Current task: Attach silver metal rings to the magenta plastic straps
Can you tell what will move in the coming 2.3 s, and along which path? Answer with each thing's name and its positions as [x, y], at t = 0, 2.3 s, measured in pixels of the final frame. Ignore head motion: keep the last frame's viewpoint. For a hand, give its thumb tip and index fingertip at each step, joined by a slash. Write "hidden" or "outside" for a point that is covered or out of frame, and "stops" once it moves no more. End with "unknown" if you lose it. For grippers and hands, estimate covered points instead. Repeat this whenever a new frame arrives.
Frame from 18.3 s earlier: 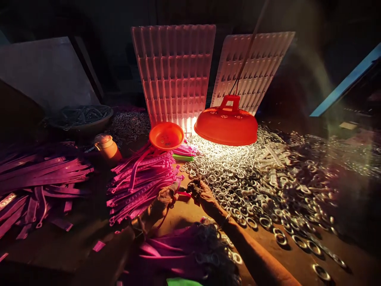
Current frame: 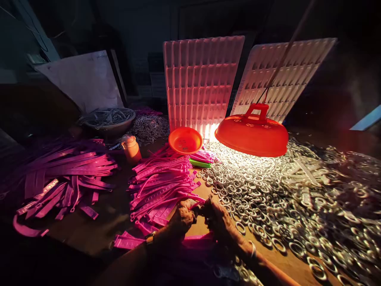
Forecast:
magenta plastic strap: [195, 203] [203, 249]
left hand: [202, 210]/[204, 210] [213, 241]/[204, 257]

